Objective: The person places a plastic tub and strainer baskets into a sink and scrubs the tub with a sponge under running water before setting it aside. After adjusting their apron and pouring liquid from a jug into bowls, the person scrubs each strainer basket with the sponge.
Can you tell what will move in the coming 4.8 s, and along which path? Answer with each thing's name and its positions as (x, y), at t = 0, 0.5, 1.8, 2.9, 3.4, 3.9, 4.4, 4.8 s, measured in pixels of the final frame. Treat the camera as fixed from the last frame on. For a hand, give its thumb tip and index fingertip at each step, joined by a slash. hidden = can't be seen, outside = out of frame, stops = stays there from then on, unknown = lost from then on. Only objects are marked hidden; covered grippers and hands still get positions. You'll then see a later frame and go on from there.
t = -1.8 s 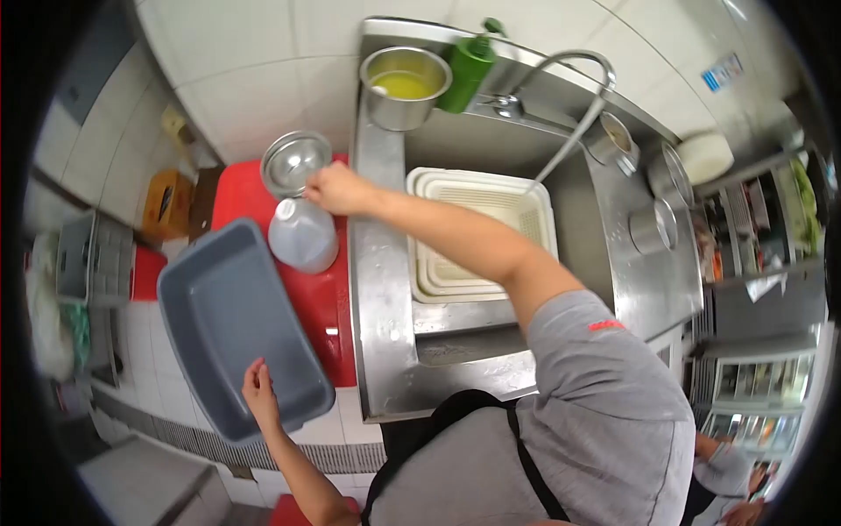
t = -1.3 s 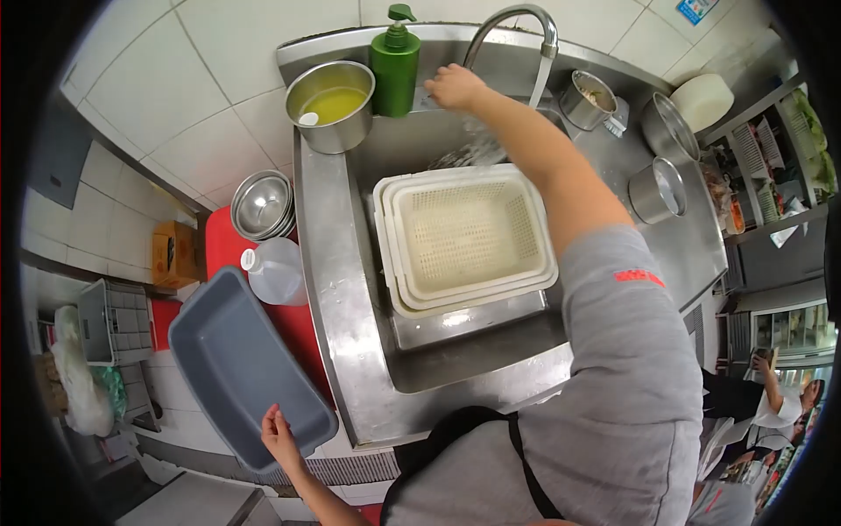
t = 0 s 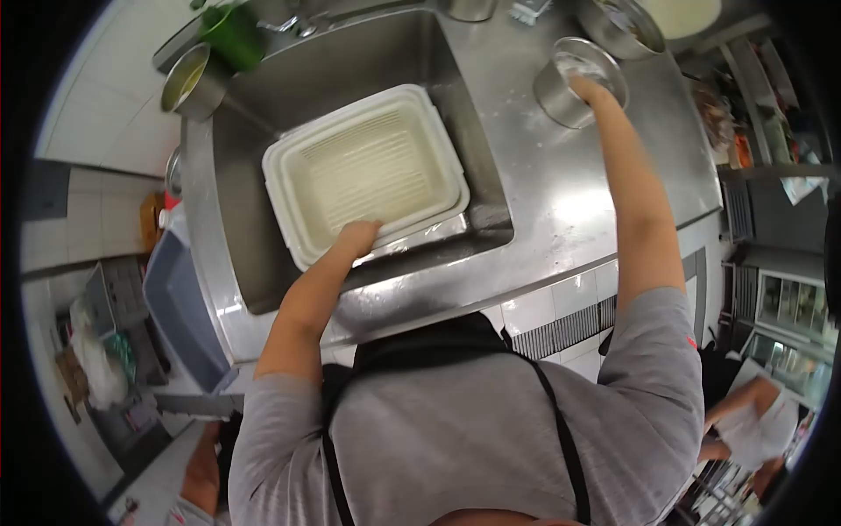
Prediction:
blue-gray sponge: hidden (598, 74) hidden (578, 91) hidden hidden hidden hidden
left hand: (367, 236)/(376, 222) (341, 271)/(336, 254) (298, 196)/(301, 210) (304, 206)/(308, 216) (303, 208)/(308, 219) (304, 208)/(308, 219) (295, 199)/(299, 211) (289, 195)/(289, 204)
right hand: (567, 71)/(573, 72) (592, 65)/(593, 50) (561, 102)/(557, 93) (563, 82)/(573, 58) (570, 99)/(555, 84) (565, 80)/(565, 68) (557, 100)/(564, 69) (384, 66)/(391, 60)

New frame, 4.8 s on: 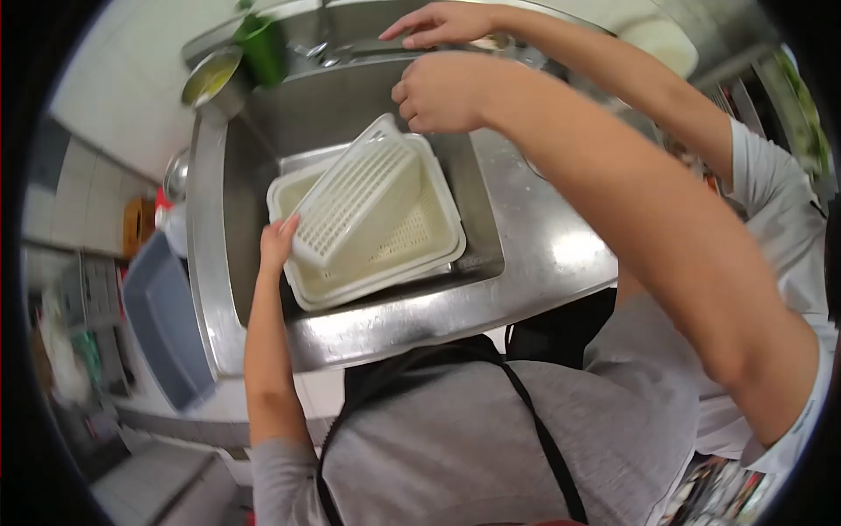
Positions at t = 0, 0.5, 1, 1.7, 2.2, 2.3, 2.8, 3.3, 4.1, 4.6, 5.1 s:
blue-gray sponge: hidden hidden hidden (496, 185) (332, 175) (345, 156) (330, 184) (297, 222) (379, 137) (378, 139) (360, 124)
white plastic strainer basket: (357, 195) (343, 209) (333, 217) (328, 211) (320, 211) (322, 209) (322, 204) (331, 194) (331, 203) (333, 197) (353, 204)
left hand: (296, 214)/(293, 225) (292, 225)/(290, 232) (292, 236)/(295, 243) (287, 233)/(299, 235) (270, 217)/(291, 236) (274, 217)/(294, 236) (274, 216)/(292, 238) (274, 215)/(293, 238) (274, 221)/(296, 237) (279, 201)/(286, 211) (294, 196)/(302, 215)
right hand: (426, 101)/(430, 98) (338, 124)/(337, 123) (345, 100)/(344, 101) (509, 176)/(497, 172) (322, 179)/(329, 160) (329, 168)/(340, 150) (325, 188)/(327, 174) (299, 225)/(297, 204) (369, 149)/(378, 132) (359, 157)/(367, 141) (356, 135)/(359, 116)

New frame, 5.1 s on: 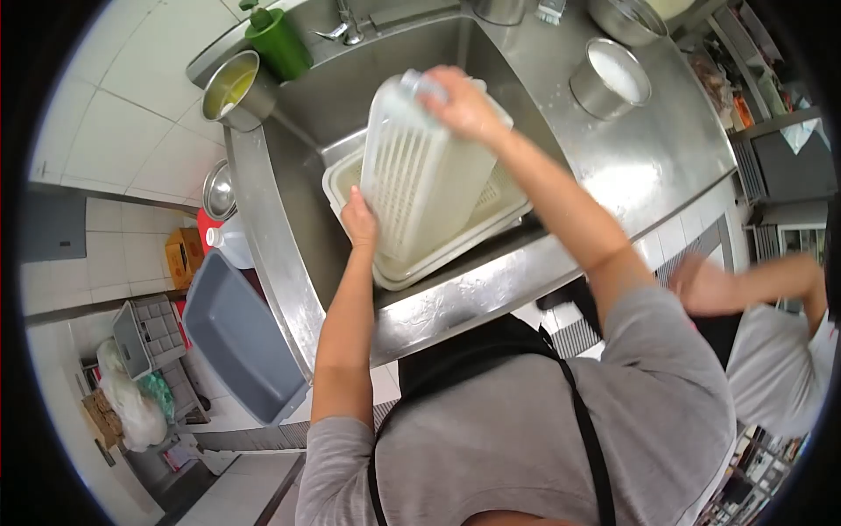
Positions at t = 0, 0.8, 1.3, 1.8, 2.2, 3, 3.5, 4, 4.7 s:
blue-gray sponge: (423, 87) (538, 69) (496, 102) (441, 149) (432, 156) (488, 72) (469, 71) (398, 148) (442, 139)
white plastic strainer basket: (423, 171) (448, 149) (455, 169) (457, 118) (438, 135) (443, 136) (435, 123) (426, 187) (433, 165)
steel pot of soapy water: (610, 79) (610, 79) (585, 73) (582, 65) stops
left hand: (360, 176)/(370, 194) (380, 147)/(387, 170) (408, 194)/(408, 197) (407, 120)/(398, 144) (381, 130)/(381, 149) (384, 116)/(395, 147) (380, 105)/(383, 136) (337, 159)/(350, 180) (357, 179)/(369, 204)
right hand: (422, 98)/(420, 80) (541, 75)/(537, 52) (562, 62)/(561, 60) (450, 146)/(437, 119) (427, 156)/(423, 137) (470, 81)/(476, 69) (449, 84)/(450, 71) (398, 151)/(394, 131) (440, 150)/(434, 138)

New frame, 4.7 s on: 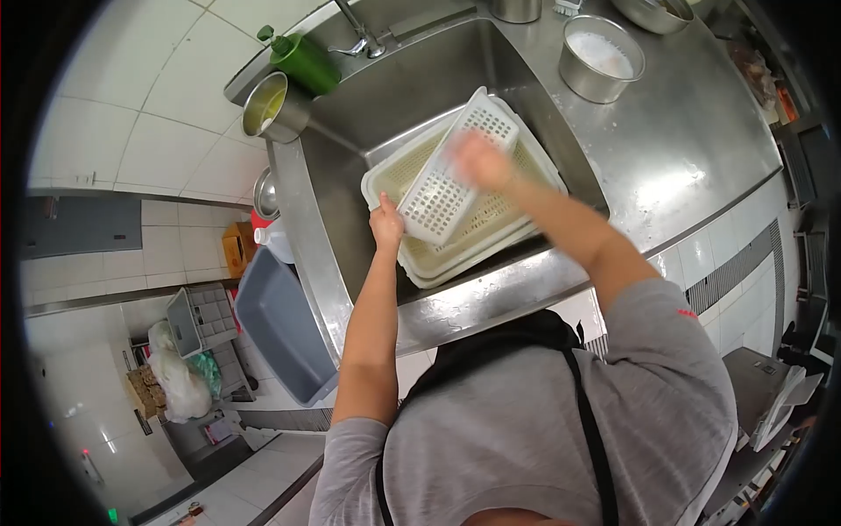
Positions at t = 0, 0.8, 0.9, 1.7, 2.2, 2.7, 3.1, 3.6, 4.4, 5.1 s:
blue-gray sponge: (460, 147) (442, 161) (470, 126) (408, 164) (419, 174) (427, 182) (407, 203) (428, 197) (425, 241) (479, 187)
white plastic strainer basket: (457, 171) (461, 170) (458, 174) (435, 157) (412, 194) (451, 188) (451, 185) (453, 181) (425, 182) (444, 185)
left hand: (384, 187)/(398, 208) (413, 156)/(415, 181) (412, 158)/(413, 181) (384, 154)/(385, 176) (348, 217)/(360, 229) (378, 223)/(398, 226) (382, 220)/(398, 230) (383, 221)/(400, 227) (341, 156)/(331, 145) (393, 206)/(397, 198)
right hand: (458, 158)/(452, 147) (447, 167)/(441, 151) (457, 148)/(454, 130) (411, 179)/(402, 170) (591, 47)/(585, 38) (436, 193)/(427, 180) (412, 216)/(402, 198) (419, 221)/(424, 191) (434, 250)/(419, 230) (423, 216)/(415, 214)

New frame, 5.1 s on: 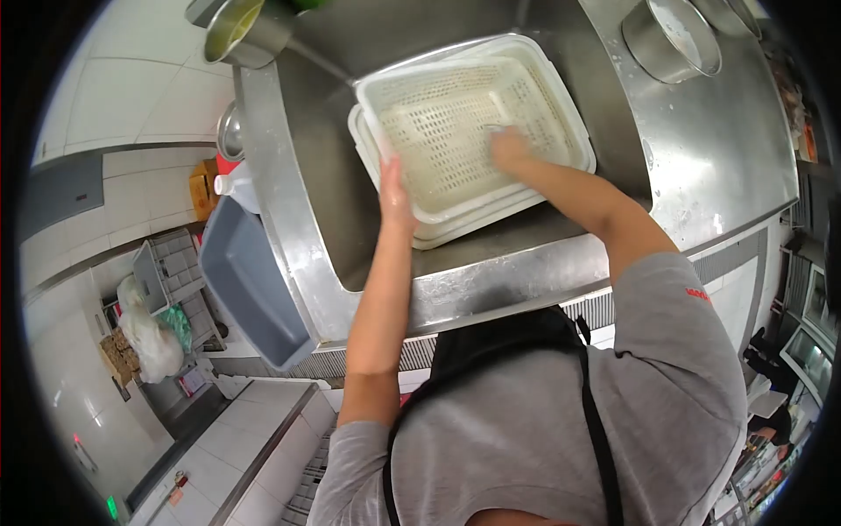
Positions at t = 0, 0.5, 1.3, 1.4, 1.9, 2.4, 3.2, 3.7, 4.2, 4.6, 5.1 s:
blue-gray sponge: (497, 137) (424, 177) (515, 166) (432, 199) (428, 205) (433, 129) (463, 167) (472, 179) (442, 193) (502, 123) (461, 183)
right hand: (424, 164)/(413, 160) (428, 150)/(419, 138) (509, 170)/(513, 169) (432, 201)/(434, 199) (429, 203)/(432, 199) (438, 134)/(433, 127) (474, 173)/(459, 168) (480, 181)/(467, 180) (448, 196)/(444, 191) (509, 129)/(505, 126) (471, 190)/(455, 184)

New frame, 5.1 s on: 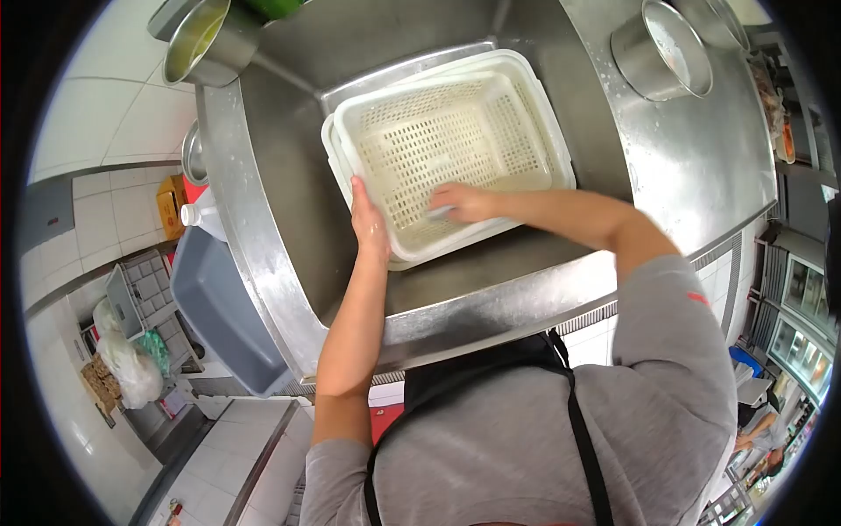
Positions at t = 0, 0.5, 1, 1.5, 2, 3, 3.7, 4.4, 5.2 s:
blue-gray sponge: (439, 206) (406, 199) (376, 70) (589, 84) (745, 245) (680, 36) (396, 208) (478, 126) (370, 151)
white plastic strainer basket: (444, 155) (444, 152) (450, 160) (388, 103) (768, 121) (750, 159) stops
white plastic strainer basket: hidden hidden hidden (530, 213) (530, 213) (466, 171) (499, 184) (480, 170) (491, 166)
left hand: (352, 174)/(371, 167) (343, 178)/(365, 161) (392, 212)/(367, 156) (287, 414)/(268, 445) (434, 155)/(417, 127) (358, 183)/(340, 175) (379, 187)/(364, 159) (367, 182)/(361, 160) (394, 183)/(365, 143)
right hand: (449, 214)/(432, 208) (413, 194)/(403, 175) (365, 96)/(359, 54) (570, 73)/(571, 53) (765, 232)/(767, 224) (671, 29)/(681, 12) (389, 220)/(375, 194) (461, 134)/(455, 122) (389, 181)/(368, 167)

